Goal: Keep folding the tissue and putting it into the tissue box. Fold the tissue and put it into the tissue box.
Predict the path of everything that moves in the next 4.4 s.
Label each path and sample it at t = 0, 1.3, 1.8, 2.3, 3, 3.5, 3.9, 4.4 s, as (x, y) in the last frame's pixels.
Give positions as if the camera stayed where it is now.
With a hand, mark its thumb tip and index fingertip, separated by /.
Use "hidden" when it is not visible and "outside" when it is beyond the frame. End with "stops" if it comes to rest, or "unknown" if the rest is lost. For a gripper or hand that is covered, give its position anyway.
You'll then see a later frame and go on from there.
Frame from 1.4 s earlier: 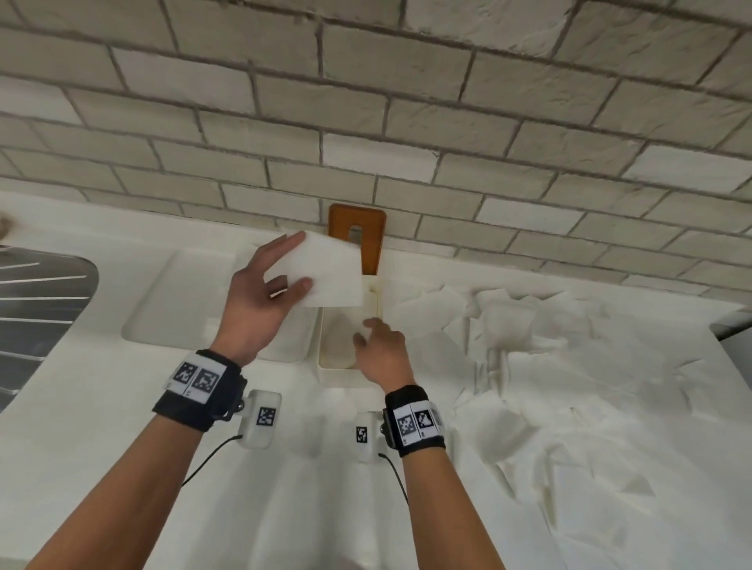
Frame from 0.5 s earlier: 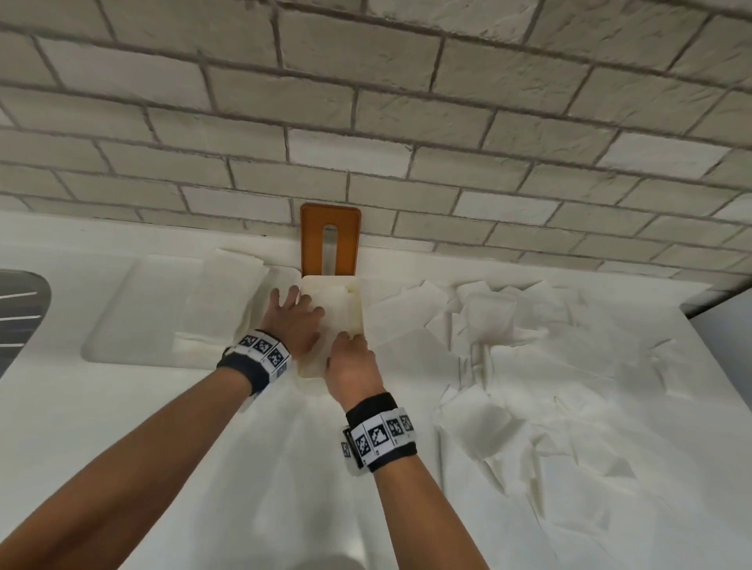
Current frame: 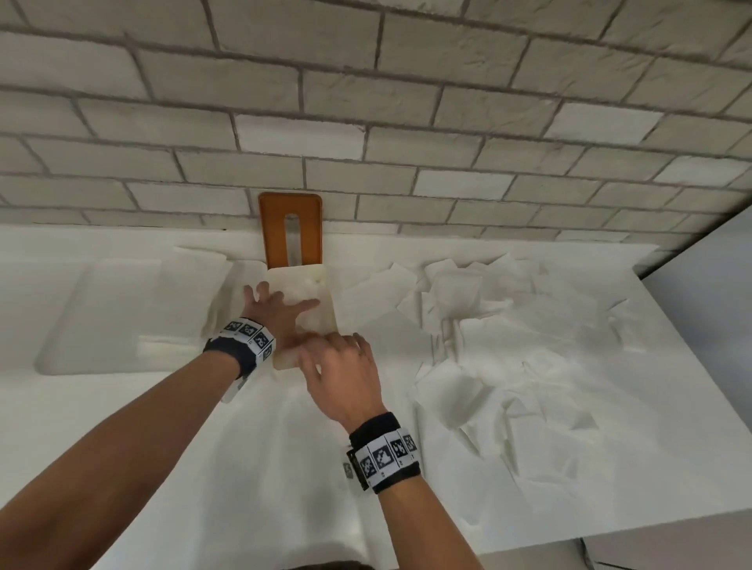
white tissue: (304, 301) (302, 327) (302, 327) hidden hidden hidden hidden hidden
white tissue: hidden (342, 432) (286, 427) (251, 365) (264, 340) (286, 300) (297, 299) (309, 317)
white tissue: hidden (453, 410) (354, 310) (286, 300) (285, 295) hidden hidden hidden
left hand: (317, 334)/(313, 301) (343, 428)/(351, 409) (289, 418)/(288, 412) (234, 367)/(231, 359) (253, 337)/(249, 322) (267, 280)/(249, 283) (283, 282)/(285, 269) (314, 352)/(309, 308)
right hand: (307, 351)/(309, 354) (442, 395)/(455, 377) (367, 288)/(358, 281) (310, 328)/(311, 308) (307, 316)/(295, 289) (328, 316)/(340, 299) (315, 330)/(314, 320) (378, 338)/(378, 327)

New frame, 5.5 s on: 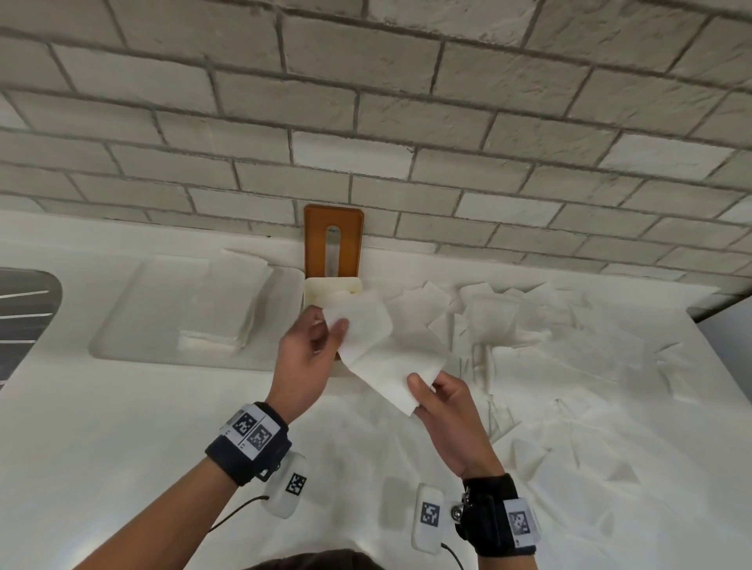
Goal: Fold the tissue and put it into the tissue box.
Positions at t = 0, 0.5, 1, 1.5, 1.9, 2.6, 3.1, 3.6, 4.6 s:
white tissue: (382, 350) (394, 370) (396, 357) (360, 305) (372, 320) (333, 306) (336, 317) (344, 328) (335, 356)
white tissue: (417, 306) (417, 306) (417, 306) (417, 306) (417, 306) (417, 306) (417, 306) (414, 297) (398, 299)
left hand: (344, 324)/(333, 331) (394, 388)/(396, 362) (384, 354)/(386, 344) (322, 273)/(323, 273) (351, 300)/(348, 308) (306, 264)/(311, 237) (337, 361)/(345, 314) (351, 328)/(350, 308) (377, 289)/(367, 257)
right hand: (411, 378)/(400, 364) (435, 341)/(396, 367) (427, 344)/(395, 363) (385, 379)/(388, 369) (400, 306)/(404, 316) (353, 337)/(349, 327) (357, 334)/(354, 330) (413, 303)/(424, 283) (399, 286)/(395, 272)

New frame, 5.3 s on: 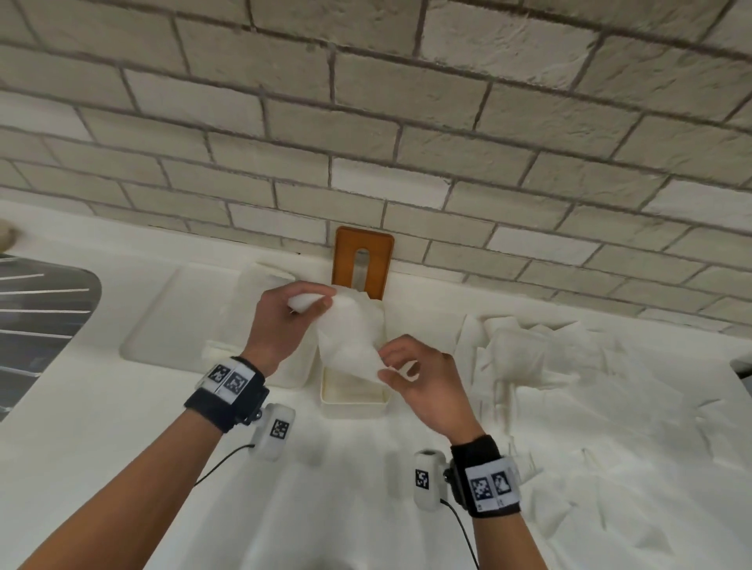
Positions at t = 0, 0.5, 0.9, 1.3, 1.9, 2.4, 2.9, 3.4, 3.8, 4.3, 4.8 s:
white tissue: (350, 333) (321, 271) (337, 273) (353, 323) (364, 347) (357, 364) stops
white tissue: hidden hidden hidden hidden hidden (548, 545) (550, 548) (550, 553) (539, 551) (526, 547) (493, 544)
white tissue: hidden hidden hidden hidden hidden (593, 540) (581, 539) (643, 550) (672, 518) (526, 520) (486, 527)
left hand: (328, 301)/(331, 293) (324, 265)/(329, 260) (347, 291)/(351, 265) (352, 330)/(359, 304) (360, 388)/(369, 343) (539, 539)/(518, 510) (538, 535)/(523, 535) (544, 521)/(532, 526) (528, 494)/(512, 474) (498, 494)/(508, 500) (457, 509)/(461, 491)
right hand: (380, 373)/(382, 357) (370, 396)/(365, 396) (375, 350)/(380, 334) (366, 360)/(363, 351) (398, 383)/(398, 367) (573, 564)/(590, 519) outside/(577, 547) (637, 547)/(641, 495) (684, 528)/(689, 484) (526, 544)/(538, 497) outside/(612, 523)

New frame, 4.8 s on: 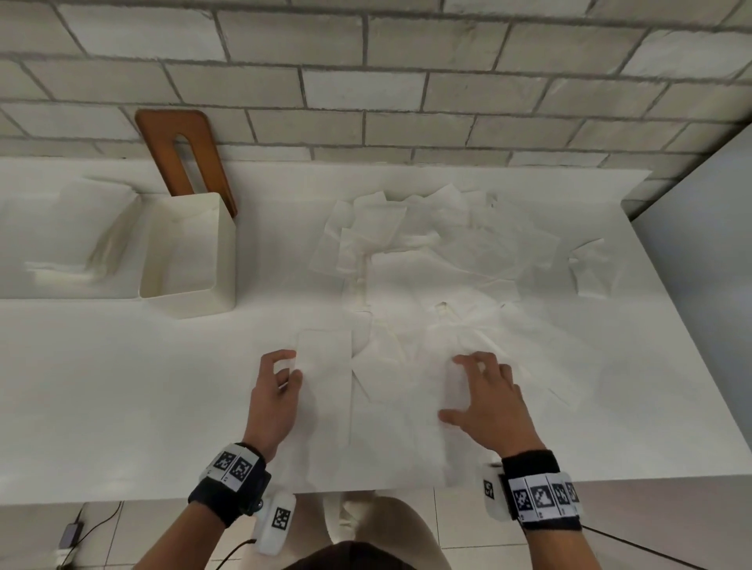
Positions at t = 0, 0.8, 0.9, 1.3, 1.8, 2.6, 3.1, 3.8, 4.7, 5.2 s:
white tissue: (323, 394) (318, 390) (318, 391) (318, 382) (313, 350) (169, 217) (191, 235) (190, 249) stops
white tissue: (461, 388) (380, 272) (363, 305) (324, 369) (307, 343) (148, 210) (177, 230) hidden hidden hidden
white tissue: hidden hidden hidden hidden hidden hidden hidden (385, 364) (298, 324) (260, 284)
white tissue: hidden hidden hidden hidden hidden hidden hidden (423, 340) (351, 313) (332, 276)
left hand: (295, 372)/(293, 355) (285, 355)/(312, 365) (272, 351)/(310, 365) (295, 352)/(302, 379) (285, 349)/(281, 341) (108, 181)/(46, 123) (188, 280)/(192, 262) (375, 363)/(377, 355) (287, 319)/(275, 310) (253, 276)/(249, 269)
right hand: (441, 413)/(456, 361) (385, 272)/(391, 270) (356, 302)/(351, 297) (330, 424)/(315, 419) (334, 322)/(330, 330) (186, 257)/(179, 247) (184, 264)/(192, 248) (432, 334)/(431, 327) (374, 288)/(374, 289) (371, 254)/(377, 268)

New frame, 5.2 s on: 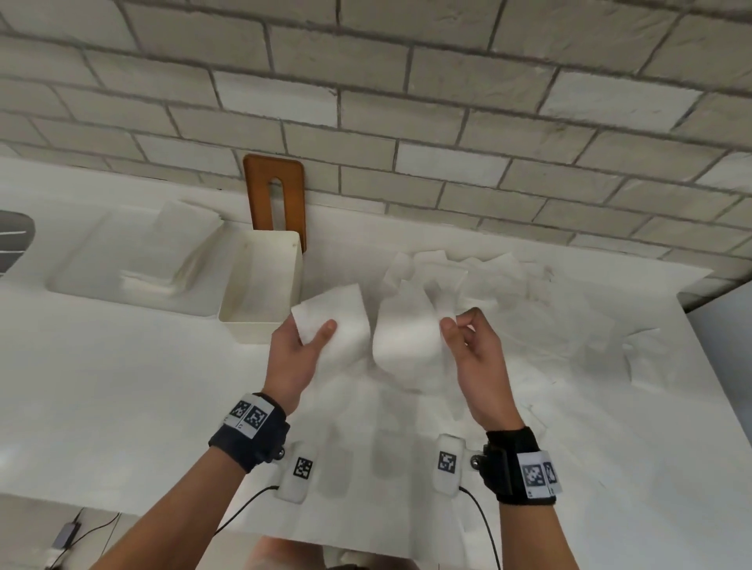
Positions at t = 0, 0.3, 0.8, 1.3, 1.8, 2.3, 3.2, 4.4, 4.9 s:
white tissue: (335, 329) (349, 357) (292, 300) (270, 328) (283, 394) (300, 456) (301, 462) (261, 268) (271, 274)
white tissue: (409, 335) (368, 351) (356, 296) (273, 328) (283, 394) (300, 456) (301, 462) (261, 268) (271, 274)
left hand: (332, 321)/(326, 312) (333, 320)/(354, 321) (247, 279)/(272, 279) (222, 272)/(270, 283) (242, 375)/(241, 358) (262, 469)/(250, 441) (264, 483)/(246, 434) (233, 240)/(245, 234) (255, 328)/(280, 277)
right hand: (450, 321)/(454, 336) (403, 320)/(403, 336) (371, 292)/(368, 304) (290, 299)/(297, 289) (304, 433)/(320, 424) (317, 487)/(365, 463) (335, 506)/(361, 467) (254, 303)/(265, 299) (270, 295)/(274, 281)

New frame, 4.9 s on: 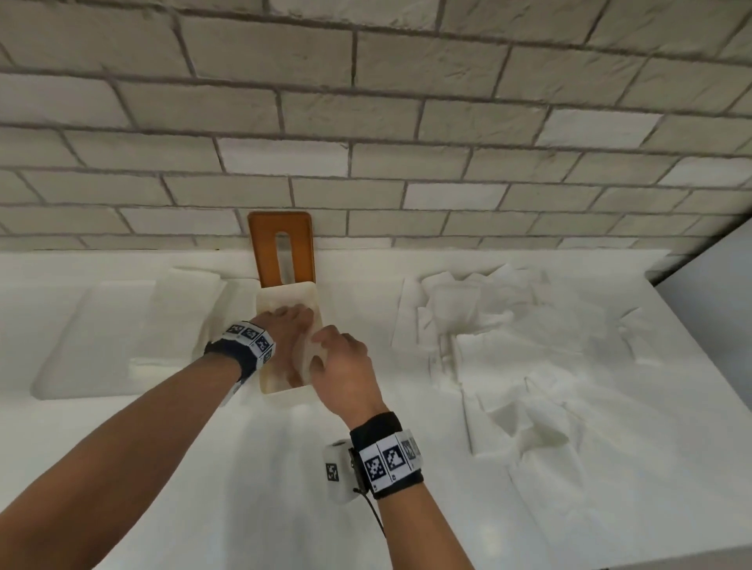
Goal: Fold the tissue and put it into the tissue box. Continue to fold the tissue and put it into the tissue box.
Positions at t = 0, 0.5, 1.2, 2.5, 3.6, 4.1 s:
white tissue: hidden hidden (605, 406) (608, 471) (400, 364) (288, 330)
left hand: (300, 391)/(307, 330) (406, 364)/(405, 359) (535, 482)/(523, 480) (565, 420)/(557, 405) (371, 319)/(379, 309) (268, 360)/(247, 338)
right hand: (321, 357)/(318, 342) (524, 404)/(520, 389) (620, 418)/(630, 422) (633, 456)/(628, 451) (422, 388)/(422, 377) (304, 362)/(302, 361)

